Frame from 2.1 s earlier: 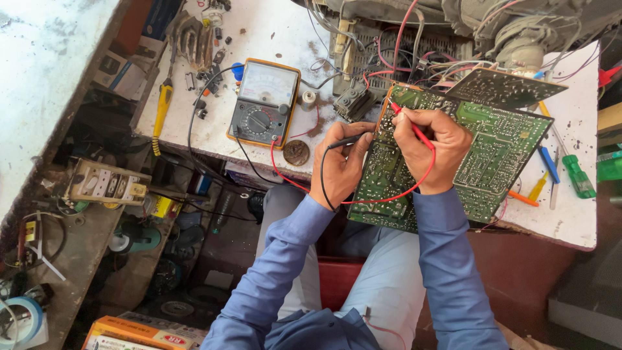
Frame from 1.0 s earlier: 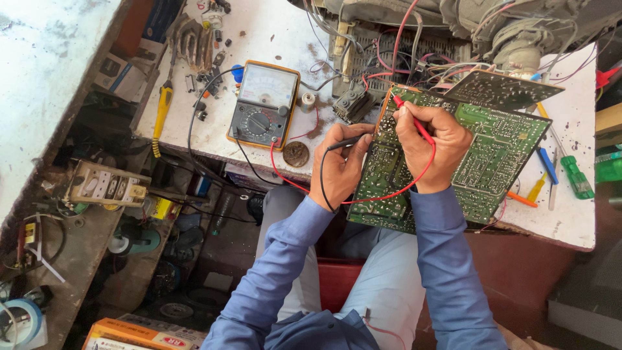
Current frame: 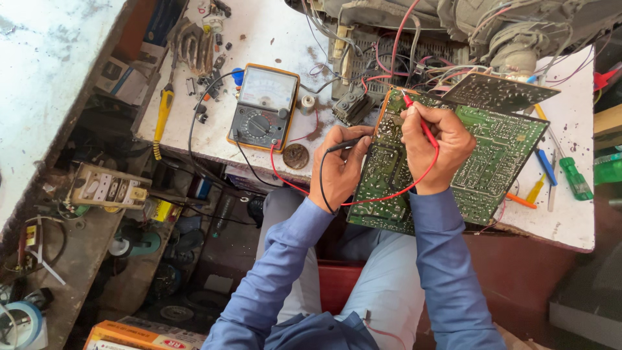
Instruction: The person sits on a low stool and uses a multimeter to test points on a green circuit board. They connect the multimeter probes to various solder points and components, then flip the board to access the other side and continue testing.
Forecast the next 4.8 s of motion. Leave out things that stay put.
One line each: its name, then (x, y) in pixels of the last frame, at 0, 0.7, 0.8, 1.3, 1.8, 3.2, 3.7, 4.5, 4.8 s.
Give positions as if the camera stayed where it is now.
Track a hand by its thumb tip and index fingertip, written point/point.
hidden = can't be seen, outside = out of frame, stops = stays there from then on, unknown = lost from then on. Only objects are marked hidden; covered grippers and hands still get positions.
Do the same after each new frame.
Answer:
red multimeter probe: (419, 119) (423, 121) (425, 121) (425, 122) (425, 123) (412, 223) (438, 215) (425, 133) (425, 131)
black multimeter probe: (346, 144) (346, 144) (345, 143) (346, 143) (346, 144) (344, 208) (329, 189) (372, 118) (378, 118)
left hand: (368, 140)/(362, 139) (368, 140)/(362, 138) (366, 140)/(361, 137) (368, 140)/(363, 140) (369, 141)/(363, 139) (373, 206)/(381, 205) (355, 180)/(355, 176) (390, 114)/(380, 99) (392, 112)/(388, 101)
right hand: (413, 109)/(415, 108) (417, 110)/(419, 110) (418, 110)/(421, 112) (418, 110)/(421, 112) (419, 110)/(421, 111) (406, 218)/(400, 210) (439, 210)/(433, 203) (417, 119)/(425, 121) (416, 118)/(424, 118)

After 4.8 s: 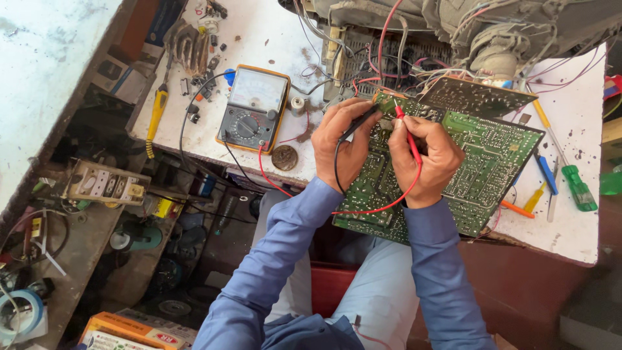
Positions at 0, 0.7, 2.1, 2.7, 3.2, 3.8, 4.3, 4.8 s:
red multimeter probe: (408, 134) (404, 132) (398, 145) (394, 139) stops
black multimeter probe: (359, 121) (357, 125) (343, 128) (343, 124) (344, 123) (347, 113) (346, 101) (344, 99)
left hand: (374, 115)/(368, 104) (374, 114)/(366, 108) (364, 122)/(359, 119) (364, 119)/(359, 115) (367, 118)/(361, 115) (370, 110)/(365, 104) (371, 102)/(367, 96) (370, 101)/(368, 96)
right hand: (399, 120)/(407, 121) (394, 120)/(401, 117) (387, 133)/(395, 131) (383, 128)/(391, 126) (384, 129)/(391, 126) (391, 124)/(398, 123) (388, 125)/(395, 124) (385, 126)/(391, 124)

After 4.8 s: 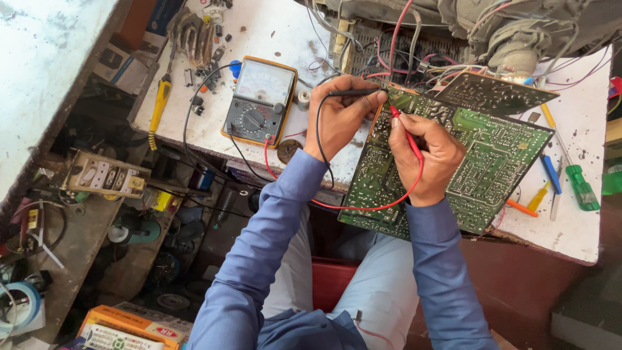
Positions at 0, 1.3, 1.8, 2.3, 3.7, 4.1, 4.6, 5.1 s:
red multimeter probe: (407, 132) (407, 134) (406, 134) (408, 135) (396, 136) (396, 136) (425, 122) (416, 116)
black multimeter probe: (354, 92) (352, 93) (351, 93) (351, 93) (346, 118) (349, 127) (348, 127) (355, 124)
right hand: (396, 120)/(402, 118) (397, 121)/(403, 121) (395, 122)/(402, 122) (400, 123)/(407, 124) (386, 125)/(396, 128) (391, 121)/(400, 127) (415, 114)/(412, 106) (404, 109)/(400, 99)

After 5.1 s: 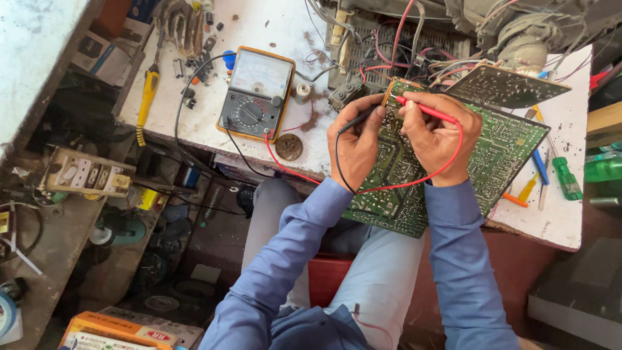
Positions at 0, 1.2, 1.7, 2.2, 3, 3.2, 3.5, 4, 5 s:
large green circuit board: (442, 157) (442, 157) (442, 157) (442, 157) (442, 157) (442, 157) (442, 157) (442, 157) (436, 185)
red multimeter probe: (425, 110) (420, 112) (424, 114) (436, 116) (414, 125) (406, 129) (408, 127) (438, 127) (484, 247)
black multimeter probe: (360, 118) (358, 117) (361, 118) (361, 118) (363, 118) (363, 118) (363, 118) (362, 115) (397, 144)
left hand: (381, 111)/(381, 98) (381, 111)/(381, 98) (383, 110)/(383, 98) (383, 111)/(382, 100) (383, 112)/(383, 101) (383, 113)/(383, 102) (384, 112)/(385, 100) (382, 111)/(382, 101) (411, 136)/(416, 122)
right hand: (412, 103)/(408, 93) (409, 102)/(408, 93) (410, 104)/(411, 97) (426, 104)/(422, 97) (402, 113)/(410, 105) (396, 116)/(404, 109) (398, 116)/(406, 110) (426, 113)/(429, 105) (477, 238)/(478, 235)

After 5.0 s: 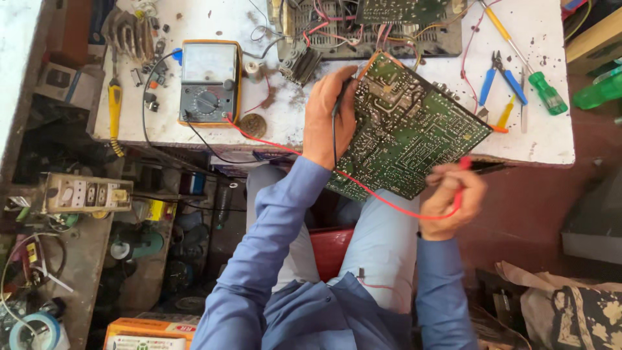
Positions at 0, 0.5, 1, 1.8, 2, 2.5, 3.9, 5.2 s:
large green circuit board: (400, 131) (396, 117) (388, 118) (384, 127) (382, 123) (372, 130) (369, 114) (341, 152)
red multimeter probe: (461, 183) (446, 190) (440, 179) (447, 183) (428, 196) (424, 193) (415, 194) (426, 222)
black multimeter probe: (340, 97) (321, 67) (322, 69) (312, 109) (308, 104) hidden hidden (230, 105)
left hand: (352, 85)/(352, 69) (336, 55)/(338, 44) (344, 65)/(346, 56) (327, 96)/(324, 80) (323, 91)/(322, 78) (331, 55)/(337, 29) (375, 31)/(385, 13) (240, 73)/(261, 74)
right hand: (451, 175)/(454, 172) (428, 176)/(440, 175) (426, 172)/(432, 168) (420, 176)/(434, 173) (399, 189)/(420, 185) (392, 185)/(415, 187) (377, 184)/(402, 193) (407, 216)/(421, 218)

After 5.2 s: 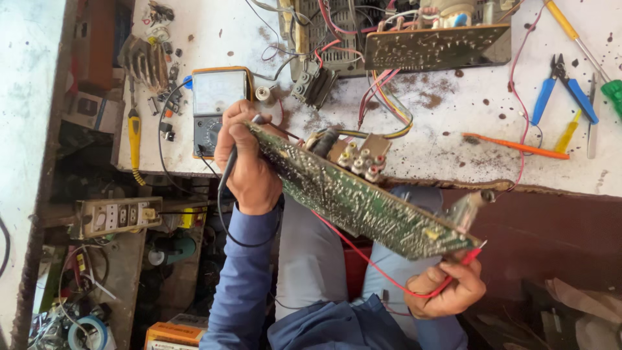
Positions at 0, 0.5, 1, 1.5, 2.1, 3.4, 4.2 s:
large green circuit board: (358, 194) (394, 153) (346, 226) (376, 182) (381, 193) (397, 137) (428, 151)
black multimeter probe: (231, 163) (296, 115) (232, 176) (246, 153) (245, 156) (280, 146) (255, 195)
bundle of multicoloured wires: (389, 102) (389, 102) (389, 102) (386, 106) (403, 98) hidden hidden
left hand: (239, 129)/(263, 122) (313, 77)/(316, 76) (243, 138)/(272, 130) (265, 111)/(279, 105) (270, 117)/(294, 105) (283, 105)/(279, 87) (260, 184)/(258, 145)
right hand: (435, 263)/(451, 264) (368, 306)/(362, 260) (425, 164)/(411, 149) (442, 78)/(434, 89) (406, 92)/(395, 91) (465, 165)/(495, 151) (487, 176)/(497, 163)

